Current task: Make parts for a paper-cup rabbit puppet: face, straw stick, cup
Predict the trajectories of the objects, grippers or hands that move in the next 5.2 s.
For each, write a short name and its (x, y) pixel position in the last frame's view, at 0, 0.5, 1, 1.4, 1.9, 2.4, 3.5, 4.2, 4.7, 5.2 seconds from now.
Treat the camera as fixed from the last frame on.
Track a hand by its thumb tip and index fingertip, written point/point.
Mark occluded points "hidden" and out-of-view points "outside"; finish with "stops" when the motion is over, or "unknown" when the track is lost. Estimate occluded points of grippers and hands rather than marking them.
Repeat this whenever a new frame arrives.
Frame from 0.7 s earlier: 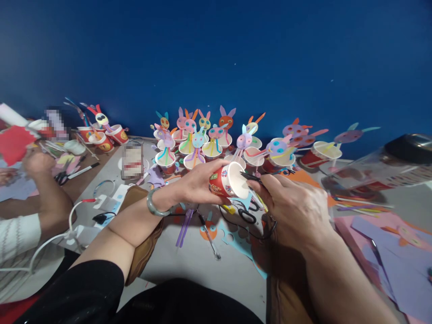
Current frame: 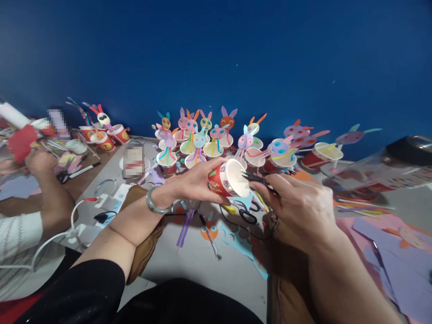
red patterned paper cup: (228, 178) (228, 182) (229, 182) (229, 182) (227, 182) (227, 183) (229, 185) (229, 180) (233, 191) (234, 192)
dark purple thread snips: (258, 180) (258, 180) (257, 179) (257, 180) (255, 181) (256, 182) (256, 184) (336, 192) (261, 193) (258, 196)
left hand: (229, 206)/(237, 167) (229, 211)/(241, 170) (230, 212)/(242, 171) (230, 213)/(240, 172) (224, 213)/(236, 174) (227, 211)/(239, 172) (230, 212)/(240, 174) (228, 215)/(239, 169) (233, 220)/(243, 179) (234, 224)/(243, 181)
right hand: (253, 183)/(268, 193) (253, 183)/(270, 193) (253, 184)/(270, 193) (253, 185)/(271, 195) (251, 186)/(269, 194) (252, 187)/(269, 196) (253, 186)/(267, 197) (330, 186)/(303, 204) (256, 190)/(251, 187) (256, 193)/(252, 193)

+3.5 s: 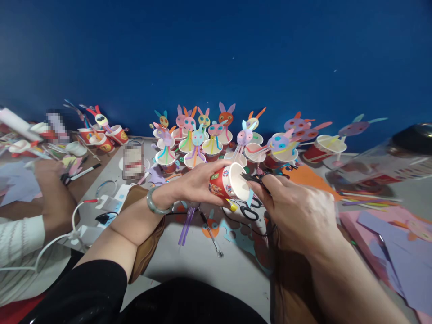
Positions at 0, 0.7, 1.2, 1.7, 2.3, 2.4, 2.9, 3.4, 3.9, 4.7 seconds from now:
red patterned paper cup: (228, 182) (228, 176) (232, 187) (234, 189) (231, 184) (230, 183) (227, 191) (226, 192) (226, 194) (226, 169)
dark purple thread snips: (256, 180) (338, 185) (261, 189) (258, 192) (277, 182) (276, 181) (259, 186) (264, 183) (262, 184) (250, 182)
left hand: (230, 209)/(240, 170) (228, 212)/(238, 165) (233, 217)/(243, 175) (234, 221)/(242, 177) (229, 182)/(242, 170) (229, 172)/(242, 169) (237, 189)/(231, 183) (231, 182)/(227, 179) (234, 185)/(229, 183) (222, 159)/(219, 161)
right hand: (252, 182)/(267, 193) (331, 179)/(304, 199) (255, 186)/(251, 183) (256, 189)/(252, 189) (247, 185)/(247, 178) (246, 182)/(249, 181) (240, 182)/(240, 188) (241, 181)/(245, 184) (239, 181)/(245, 186) (239, 185)/(242, 190)

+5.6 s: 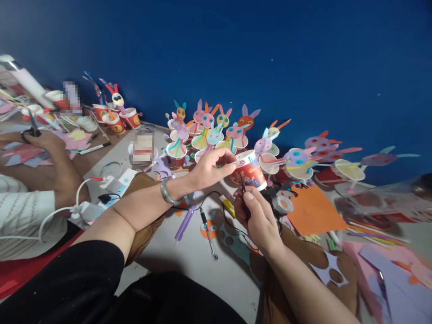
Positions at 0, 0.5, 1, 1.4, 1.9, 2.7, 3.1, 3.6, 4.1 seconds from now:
red patterned paper cup: (249, 171) (260, 171) (264, 173) (267, 172) (270, 171) (263, 169) (263, 169) (259, 176) (252, 172)
left hand: (240, 165)/(234, 164) (244, 174)/(234, 173) (241, 178)/(236, 175) (243, 179)/(238, 178) (249, 178)/(238, 180) (245, 180)/(239, 180) (245, 180)/(239, 179) (243, 175)/(239, 175) (243, 172)/(241, 173)
right hand: (244, 187)/(236, 198) (246, 189)/(234, 199) (250, 187)/(236, 199) (251, 188)/(237, 201) (251, 191)/(237, 200) (251, 188)/(239, 199) (249, 187)/(240, 200) (251, 185)/(242, 200) (255, 184)/(244, 200)

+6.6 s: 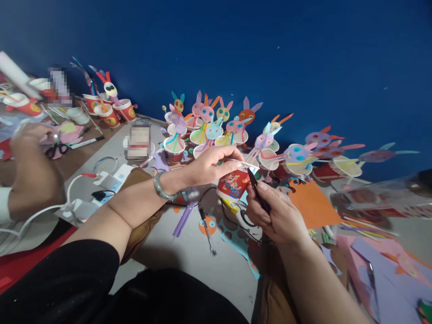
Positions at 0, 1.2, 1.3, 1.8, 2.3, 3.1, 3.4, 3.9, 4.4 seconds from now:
red patterned paper cup: (235, 182) (228, 185) (228, 185) (228, 186) (228, 186) (228, 187) (229, 186) (237, 184) (244, 193)
dark purple thread snips: (257, 188) (252, 186) (252, 186) (257, 195) (258, 195) (256, 193) (254, 192) (266, 195) (259, 203)
left hand: (243, 164)/(239, 167) (241, 169)/(236, 173) (240, 170)/(236, 174) (241, 171)/(236, 175) (242, 171)/(236, 176) (242, 171)/(236, 174) (242, 170)/(236, 173) (245, 171)/(239, 172) (259, 189)/(247, 186)
right hand: (257, 180)/(250, 197) (254, 183)/(253, 205) (255, 183)/(253, 204) (254, 183)/(251, 201) (254, 184)/(253, 202) (253, 183)/(255, 202) (253, 186)/(254, 204) (251, 192)/(253, 189) (249, 198)/(250, 187)

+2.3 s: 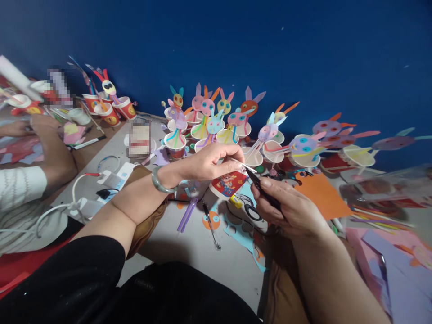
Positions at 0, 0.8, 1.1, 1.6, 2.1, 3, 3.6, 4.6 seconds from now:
red patterned paper cup: (230, 181) (230, 181) (231, 181) (240, 178) (247, 187) (251, 186) (241, 178) (260, 159)
dark purple thread snips: (262, 189) (259, 186) (258, 186) (271, 189) (263, 196) (257, 204) (267, 216) (290, 178)
left hand: (244, 165)/(238, 170) (245, 165)/(239, 168) (244, 163)/(238, 167) (248, 165)/(242, 166) (263, 182)/(251, 180) (261, 186)/(251, 186) (248, 163)/(243, 163) (249, 144)/(238, 149)
right hand: (257, 177)/(257, 196) (257, 176)/(258, 196) (256, 180)/(258, 198) (254, 186)/(257, 182) (253, 192)/(254, 181) (259, 195)/(254, 187) (252, 194)/(252, 195) (259, 179)/(267, 184)

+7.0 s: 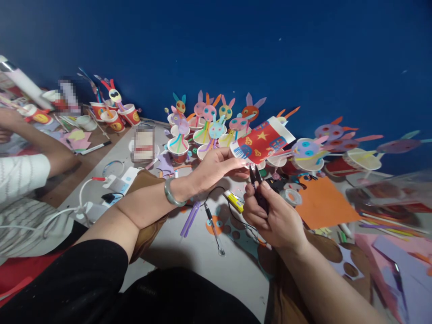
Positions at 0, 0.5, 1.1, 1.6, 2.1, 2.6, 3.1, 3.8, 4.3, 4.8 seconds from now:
red patterned paper cup: (263, 141) (260, 141) (259, 142) (259, 142) (259, 141) (260, 143) (260, 142) (262, 150) (263, 157) (262, 159)
left hand: (251, 161)/(247, 161) (251, 160)/(251, 160) (252, 160)/(252, 162) (251, 160)/(251, 161) (250, 159)/(249, 164) (249, 159)/(249, 164) (249, 159)/(248, 164) (252, 149)/(231, 161) (255, 152)/(238, 165) (255, 154)/(236, 164)

